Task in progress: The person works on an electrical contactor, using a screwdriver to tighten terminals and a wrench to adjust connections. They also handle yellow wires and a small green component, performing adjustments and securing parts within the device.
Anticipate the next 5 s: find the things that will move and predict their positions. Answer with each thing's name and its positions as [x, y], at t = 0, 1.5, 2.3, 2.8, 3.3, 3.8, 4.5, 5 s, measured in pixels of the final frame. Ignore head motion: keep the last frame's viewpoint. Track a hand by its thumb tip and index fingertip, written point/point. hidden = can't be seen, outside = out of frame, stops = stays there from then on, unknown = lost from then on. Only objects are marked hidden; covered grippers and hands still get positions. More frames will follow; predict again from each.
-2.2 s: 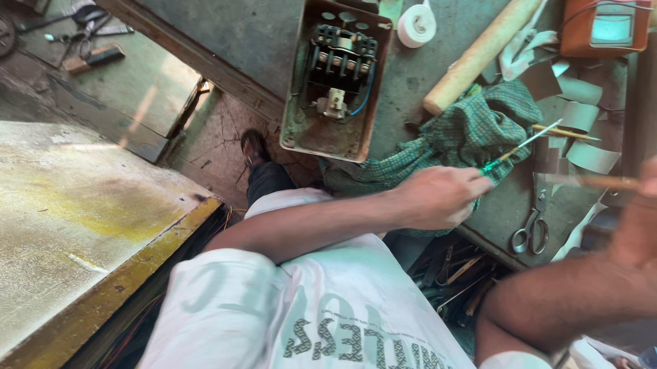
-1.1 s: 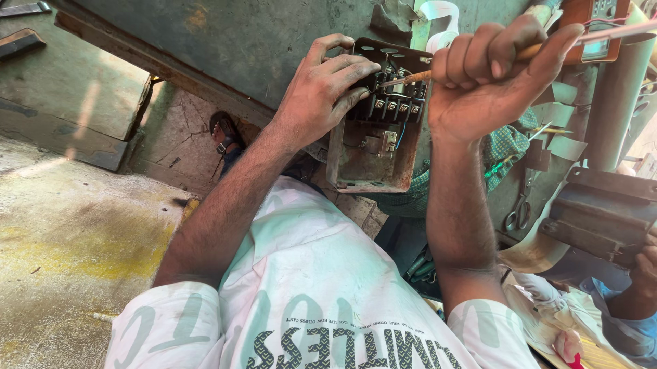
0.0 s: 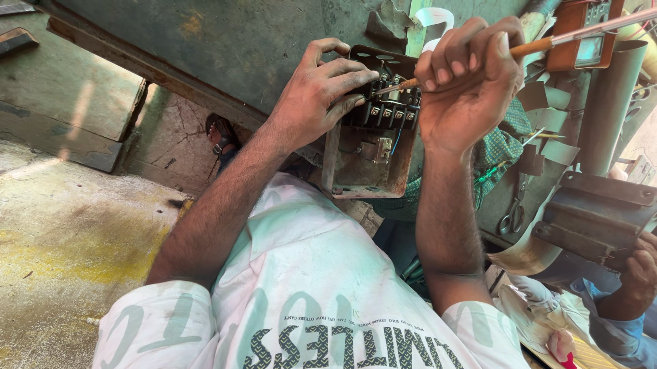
metal starter box with contactor: [372, 122] [375, 123] [375, 123] [375, 123] [375, 123] [378, 131] [355, 134] [353, 130]
long orange screwdriver: [515, 52] [509, 79] [464, 90] [477, 121] [489, 150] [500, 177] [501, 216] [506, 229]
left hand: [361, 101]/[375, 73] [460, 122]/[480, 66] [443, 118]/[434, 108] [488, 116]/[485, 88] [498, 123]/[494, 114] [366, 128]/[393, 84] [404, 120]/[416, 113] [400, 122]/[410, 114]
right hand: [504, 40]/[476, 69] [491, 81]/[489, 72] [590, 134]/[526, 114] [602, 146]/[570, 152] [620, 181]/[579, 203] [620, 253]/[574, 232] [602, 294]/[544, 259] [592, 305]/[538, 269]

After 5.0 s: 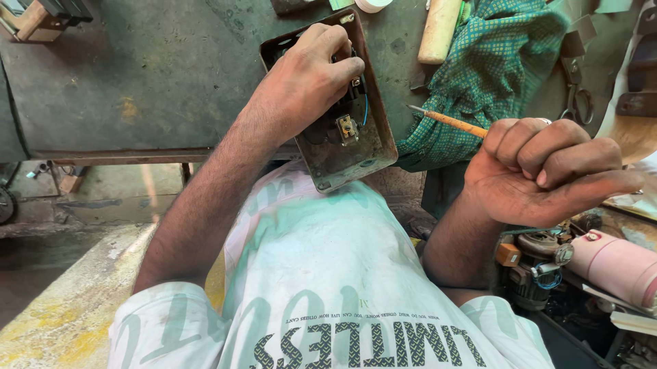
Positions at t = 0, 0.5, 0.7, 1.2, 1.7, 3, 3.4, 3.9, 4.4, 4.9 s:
metal starter box with contactor: [328, 100] [328, 101] [326, 102] [325, 103] [328, 99] [313, 91] [322, 97] [325, 101] stops
long orange screwdriver: [503, 139] [501, 155] [497, 163] [503, 158] [439, 96] hidden [442, 116] [464, 165] [466, 179] [465, 187]
left hand: [351, 79]/[356, 67] [342, 83]/[348, 73] [342, 82]/[346, 75] [333, 76]/[348, 67] [338, 67]/[342, 44] [322, 69]/[331, 45] [321, 79]/[340, 63] [319, 82]/[337, 73] [321, 77]/[339, 67] [332, 75]/[345, 65]
right hand: [630, 191]/[554, 170] [621, 213]/[547, 191] [613, 226]/[542, 201] [618, 215]/[548, 192] [369, 89]/[376, 63] [349, 77]/[354, 72] [408, 98]/[405, 99] [441, 132]/[433, 139] [445, 145]/[441, 146] [444, 150]/[441, 151]

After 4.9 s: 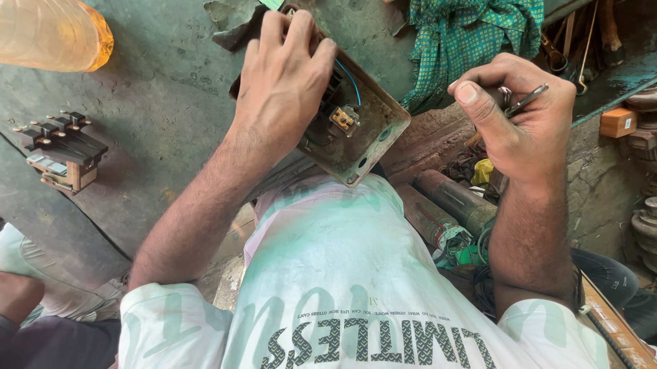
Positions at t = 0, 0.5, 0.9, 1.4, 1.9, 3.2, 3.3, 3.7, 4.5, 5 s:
metal starter box with contactor: [323, 97] [322, 94] [311, 98] [311, 98] [308, 95] [320, 99] [321, 99] [318, 101] [313, 96] [319, 95]
long orange screwdriver: [505, 113] [507, 136] [454, 105] [451, 106] [428, 111] [443, 116] [443, 117] [444, 116] [441, 112] [421, 120]
left hand: [314, 67]/[321, 50] [314, 82]/[326, 50] [347, 91]/[333, 63] [347, 87]/[335, 65] [357, 100]/[363, 71] [323, 76]/[321, 71] [323, 77]/[324, 71] [331, 60]/[342, 29] [319, 72]/[331, 49] [330, 70]/[333, 62]
right hand: [462, 86]/[461, 85] outside/[583, 158] [620, 123]/[512, 116] [597, 129]/[505, 122] [541, 176]/[470, 161] [461, 132]/[475, 99] [459, 132]/[475, 101] [462, 132]/[474, 100] [463, 140]/[480, 106] [441, 142]/[457, 119]

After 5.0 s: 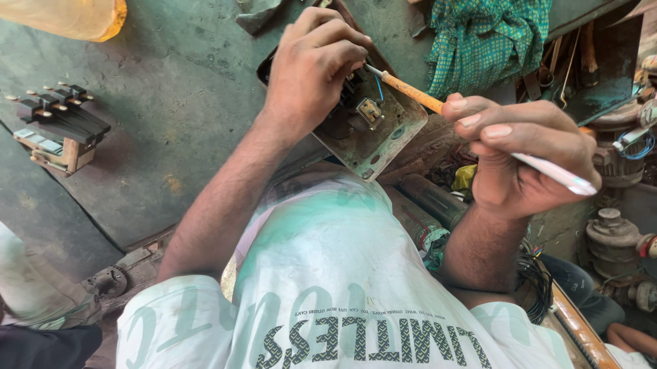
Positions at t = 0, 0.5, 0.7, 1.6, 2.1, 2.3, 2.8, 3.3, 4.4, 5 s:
metal starter box with contactor: [344, 89] [337, 93] [336, 92] [327, 95] [327, 95] [328, 95] [329, 96] [329, 103] [320, 98] [320, 88]
long orange screwdriver: [467, 120] [484, 118] [473, 122] [479, 125] [482, 123] [481, 125] [461, 107] [446, 91] [434, 107] [427, 96]
left hand: [355, 65]/[359, 58] [349, 64]/[348, 53] [351, 65]/[352, 57] [346, 66]/[349, 53] [356, 76]/[350, 51] [356, 76]/[352, 52] [353, 77]/[348, 49] [350, 75]/[346, 47] [343, 86]/[333, 33] [348, 77]/[333, 30]
right hand: [486, 141]/[503, 121] [494, 126]/[567, 119] [497, 130]/[554, 136] [513, 145]/[495, 111] [513, 152]/[486, 108] [510, 154]/[485, 110] [485, 131]/[506, 126] [480, 115]/[495, 99] [447, 140]/[463, 122] [437, 119]/[450, 100]

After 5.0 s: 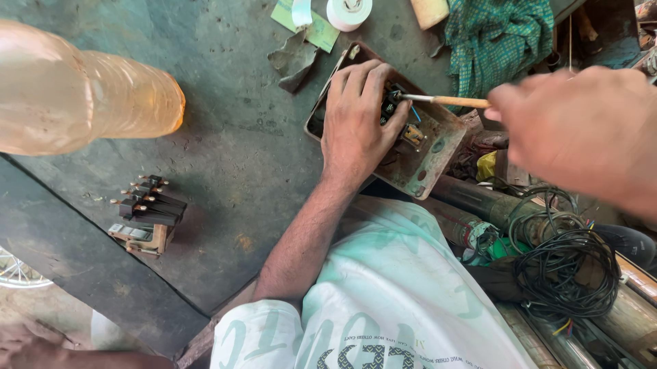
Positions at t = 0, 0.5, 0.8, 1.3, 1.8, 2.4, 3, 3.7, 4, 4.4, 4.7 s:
long orange screwdriver: [490, 105] [479, 110] [486, 109] [486, 91] [466, 88] [474, 76] [474, 64] [468, 65] [506, 59] [441, 41] [423, 22]
black and beige relay block with pins: [148, 215] [148, 215] [148, 215] [148, 215] [148, 215] [148, 215] [148, 215] [148, 215] [148, 215] [148, 215] [169, 206]
left hand: [404, 104]/[387, 67] [404, 106]/[387, 69] [406, 106]/[389, 69] [407, 110]/[403, 85] [407, 110]/[401, 85] [410, 107]/[403, 75] [411, 108]/[405, 71] [412, 107]/[405, 70] [413, 105]/[405, 61] [239, 202]/[202, 198] [220, 219]/[163, 213]
right hand: [507, 123]/[513, 103] [505, 122]/[507, 92] [503, 132]/[509, 115] [516, 112]/[483, 69] [494, 101]/[470, 59] [504, 103]/[498, 70] [510, 75]/[485, 39] [499, 74]/[503, 56] [509, 69]/[526, 64] [459, 58]/[464, 25] [437, 40]/[438, 13]

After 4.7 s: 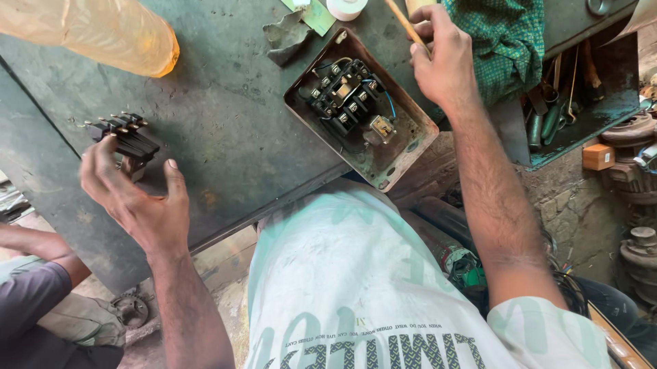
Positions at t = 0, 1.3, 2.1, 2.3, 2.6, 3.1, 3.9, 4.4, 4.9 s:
metal starter box with contactor: [361, 109] [368, 106] [352, 104] [347, 104] [356, 104] [363, 104] [371, 105] [378, 104] [378, 104]
black and beige relay block with pins: [123, 146] [558, 110] [572, 82] [570, 82] [555, 86] [522, 116] [507, 125] [506, 122] [522, 137]
left hand: [170, 169]/[111, 147] [424, 93]/[415, 93] [400, 110]/[387, 117] [395, 110]/[376, 129] [395, 108]/[383, 119] [394, 116]/[383, 120] [403, 100]/[384, 114] [471, 123]/[456, 115] [478, 125]/[476, 116]
right hand: [415, 46]/[417, 20] [542, 154]/[562, 76] [572, 121]/[567, 50] [569, 121]/[565, 51] [553, 125]/[552, 54] [521, 156]/[523, 81] [520, 165]/[507, 86] [511, 167]/[518, 84] [517, 183]/[534, 102]

